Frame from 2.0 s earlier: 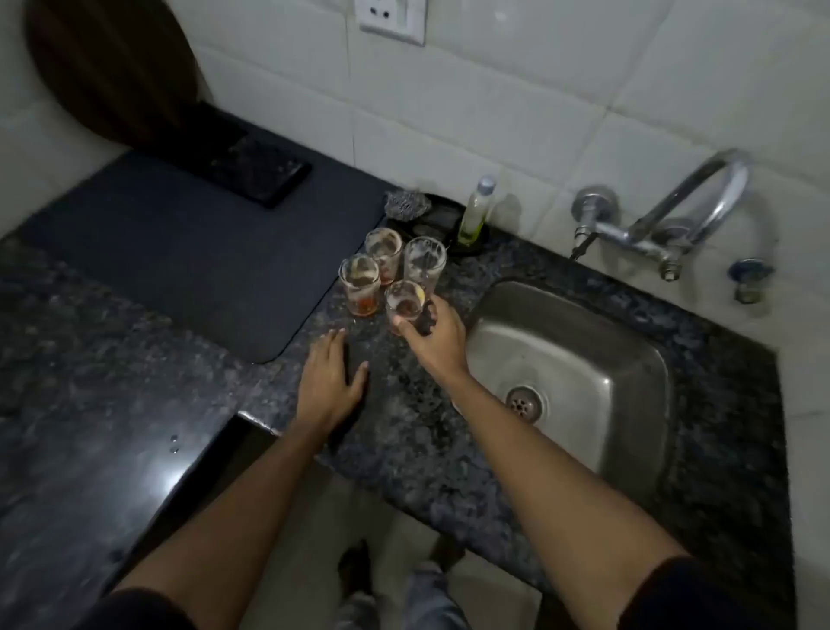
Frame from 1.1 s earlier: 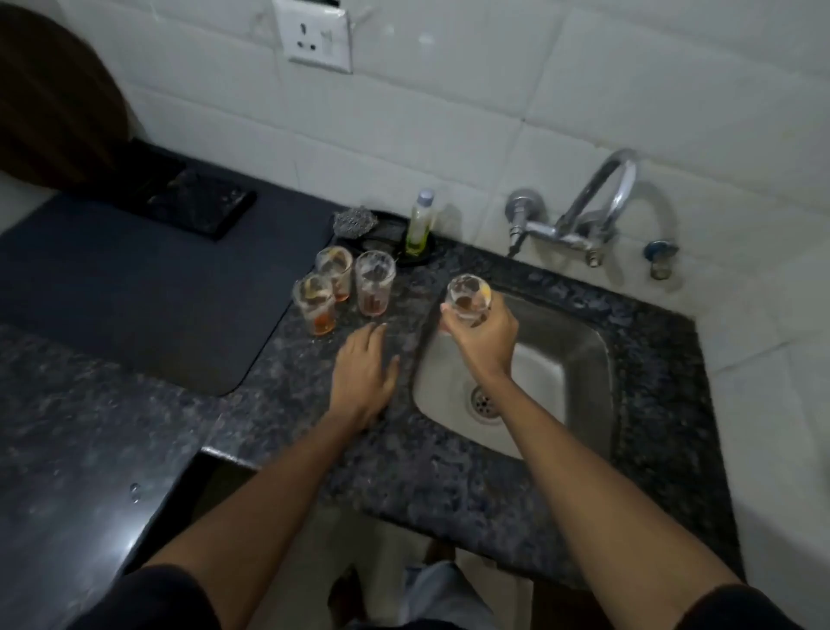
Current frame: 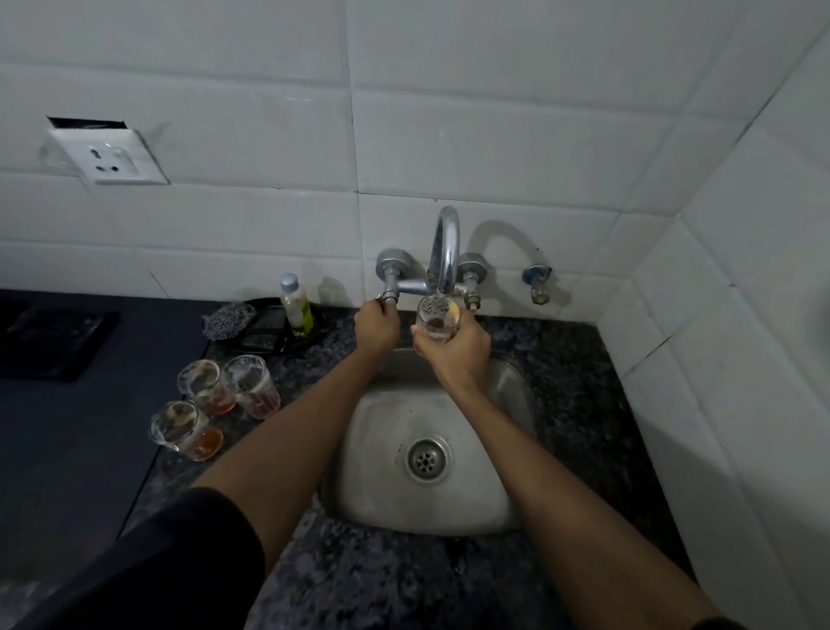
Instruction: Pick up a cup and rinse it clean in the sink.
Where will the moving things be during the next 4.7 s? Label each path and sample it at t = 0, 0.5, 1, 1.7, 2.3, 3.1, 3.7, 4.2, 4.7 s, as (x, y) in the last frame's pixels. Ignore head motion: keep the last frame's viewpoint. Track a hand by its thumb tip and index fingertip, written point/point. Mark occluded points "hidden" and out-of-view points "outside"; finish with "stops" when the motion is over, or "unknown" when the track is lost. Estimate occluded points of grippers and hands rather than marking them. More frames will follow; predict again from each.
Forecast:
small clear glass cup: (437, 317) (437, 324) (430, 331) (430, 324) (431, 324) (433, 315) (427, 320) (433, 337) (427, 337)
left hand: (389, 301)/(391, 315) (390, 303)/(396, 318) (426, 322)/(446, 325) (430, 317)/(441, 321) (432, 313)/(445, 319) (428, 301)/(446, 305) (417, 297)/(443, 312) (424, 305)/(450, 325) (424, 310)/(416, 309)
right hand: (413, 328)/(441, 309) (414, 337)/(440, 325) (435, 355)/(430, 335) (446, 347)/(422, 326) (440, 349)/(428, 334) (431, 332)/(427, 326) (431, 321)/(417, 321) (436, 322)/(416, 327) (439, 349)/(442, 331)

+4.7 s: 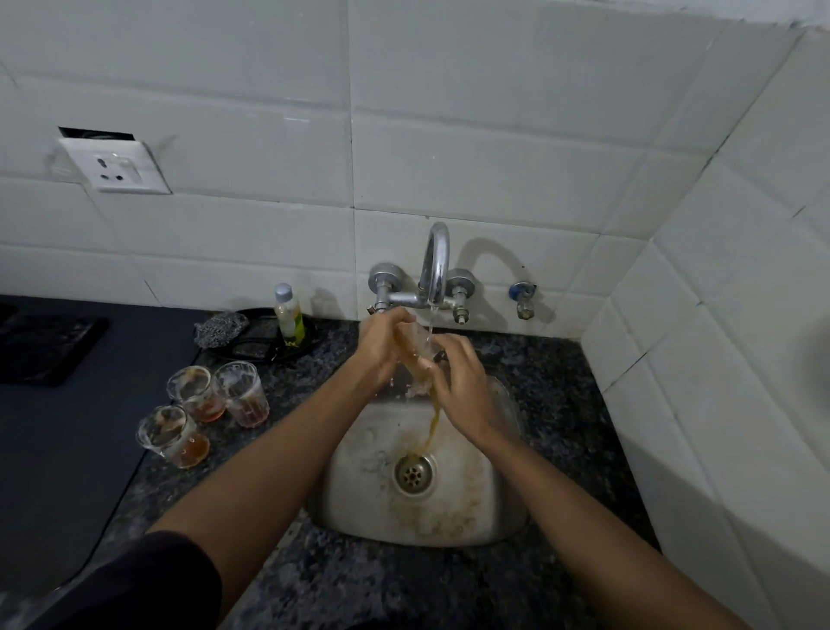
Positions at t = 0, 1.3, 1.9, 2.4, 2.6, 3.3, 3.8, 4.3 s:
left hand: (414, 320)/(407, 319) (410, 313)/(434, 325) (412, 307)/(428, 325) (415, 303)/(436, 326) (419, 302)/(428, 318) (427, 300)/(429, 317) (424, 305)/(432, 320) (424, 304)/(433, 324)
right hand: (428, 357)/(431, 340) (425, 349)/(415, 320) (437, 338)/(432, 317) (427, 339)/(419, 317) (438, 334)/(433, 312) (431, 341)/(422, 314) (431, 343)/(422, 316) (426, 347)/(416, 320)

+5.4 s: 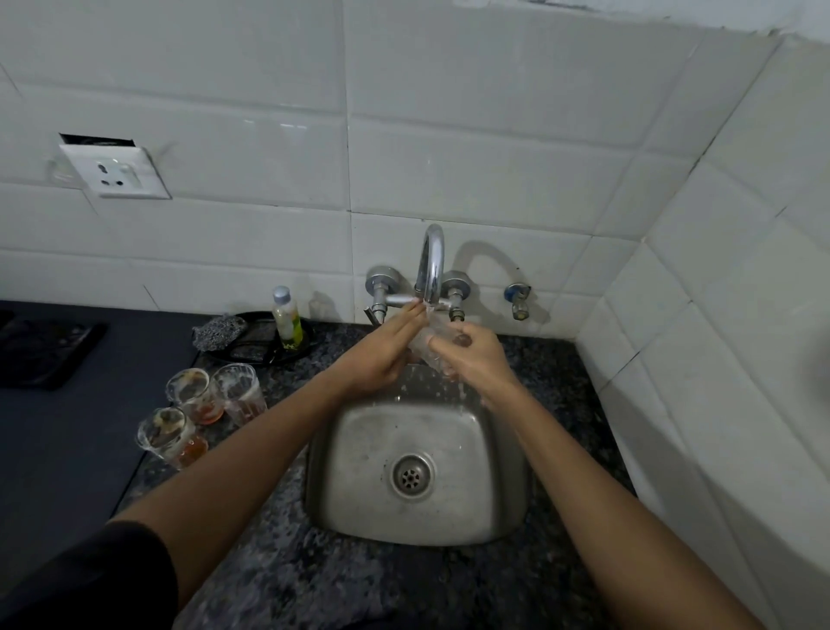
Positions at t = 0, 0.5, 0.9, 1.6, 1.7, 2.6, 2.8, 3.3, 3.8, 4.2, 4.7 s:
small clear glass cup: (438, 346) (442, 340) (436, 340) (440, 343) (438, 342) (440, 340) (429, 335) (417, 342) (418, 339) (421, 339) (415, 346)
left hand: (411, 351)/(424, 309) (420, 350)/(434, 311) (412, 348)/(429, 312) (414, 348)/(432, 312) (414, 351)/(432, 314) (423, 344)/(431, 316) (429, 355)/(423, 317) (424, 324)/(445, 329) (411, 330)/(432, 336) (416, 341)/(435, 343) (415, 339)/(432, 344)
right hand: (425, 336)/(438, 328) (424, 348)/(441, 319) (420, 348)/(438, 324) (424, 340)/(442, 330) (425, 342)/(440, 333) (423, 344)/(446, 326) (415, 350)/(440, 321) (413, 360)/(428, 308) (409, 356)/(410, 360) (417, 367)/(427, 369) (429, 364)/(425, 355)

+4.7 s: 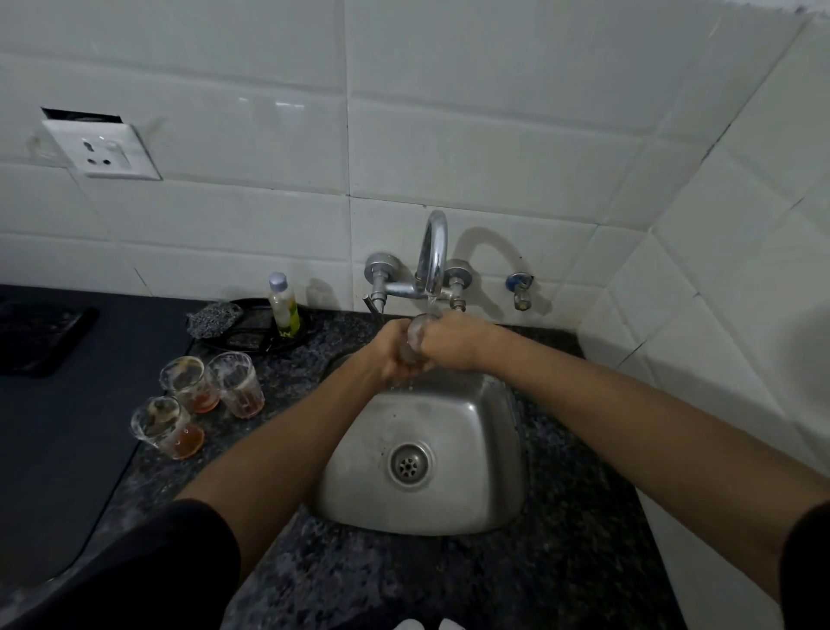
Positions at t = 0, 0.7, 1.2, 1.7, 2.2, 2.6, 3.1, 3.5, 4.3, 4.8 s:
small clear glass cup: (415, 336) (420, 332) (419, 336) (421, 337) (416, 342) (416, 338) (418, 339) (415, 350) stops
left hand: (416, 328)/(432, 334) (413, 321)/(437, 329) (417, 325)/(434, 332) (411, 331)/(430, 340) (416, 328)/(434, 336) (413, 323)/(432, 333) (399, 322)/(422, 331) (417, 323)/(416, 332) (379, 304)/(379, 314) (383, 307)/(378, 306)
right hand: (430, 355)/(426, 345) (426, 355)/(424, 356) (431, 353)/(424, 346) (412, 364)/(408, 353) (430, 355)/(418, 347) (426, 354)/(419, 349) (419, 331)/(434, 324) (397, 363)/(411, 366) (400, 370)/(417, 340) (401, 367)/(416, 338)

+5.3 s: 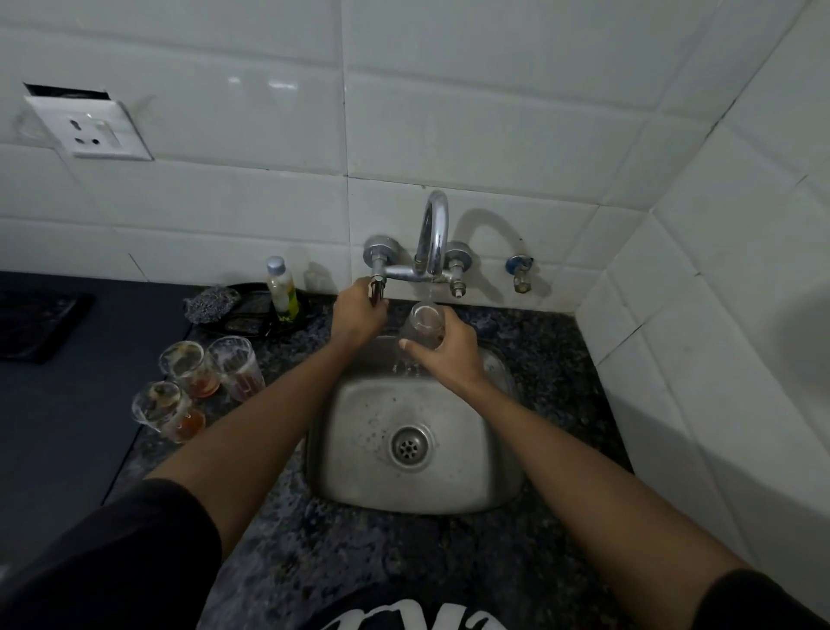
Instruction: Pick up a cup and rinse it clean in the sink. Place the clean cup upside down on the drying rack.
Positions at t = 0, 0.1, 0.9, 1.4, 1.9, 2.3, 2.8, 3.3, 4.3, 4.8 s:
small clear glass cup: (421, 330) (425, 322) (426, 328) (424, 337) (413, 346) (392, 361) (179, 342) (29, 296) outside (6, 283)
left hand: (383, 304)/(376, 291) (379, 308)/(368, 286) (379, 333)/(365, 308) (373, 343)/(352, 314) (357, 358)/(339, 325) (333, 373)/(309, 341) (125, 417)/(95, 394) (17, 403)/outside (10, 367)/outside (35, 385)/(2, 380)
right hand: (402, 343)/(422, 320) (402, 335)/(425, 312) (401, 336)/(428, 321) (401, 348)/(429, 325) (389, 358)/(417, 337) (370, 376)/(393, 352) (150, 371)/(186, 349) outside/(41, 293) outside/(8, 277) (62, 287)/(83, 272)

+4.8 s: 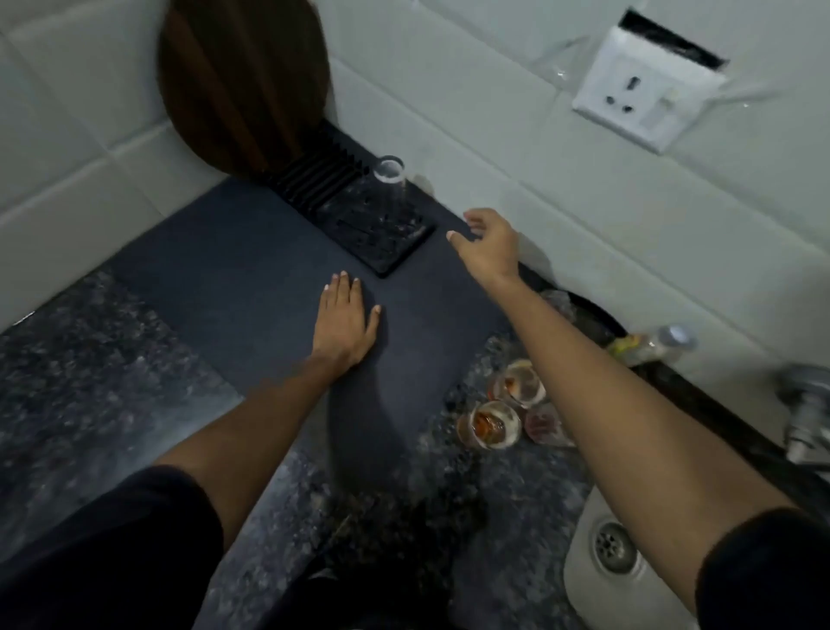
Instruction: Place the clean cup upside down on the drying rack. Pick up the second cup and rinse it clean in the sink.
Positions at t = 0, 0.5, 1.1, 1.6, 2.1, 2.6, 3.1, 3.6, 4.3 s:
tall clear glass cup: (550, 425) (561, 421) (608, 442) (817, 547) outside outside outside outside outside
metal tap handle: (800, 444) (800, 444) (800, 444) (800, 444) (815, 446) (825, 453) outside outside outside
left hand: (377, 307)/(351, 280) (461, 465)/(434, 422) (507, 520)/(496, 474) (770, 517)/(751, 461) outside/(801, 455) (824, 458)/(802, 459) outside/(810, 463) (822, 522)/outside outside
right hand: (450, 234)/(467, 222) (555, 411)/(578, 367) (593, 462)/(639, 434) (804, 554)/outside outside outside outside outside outside

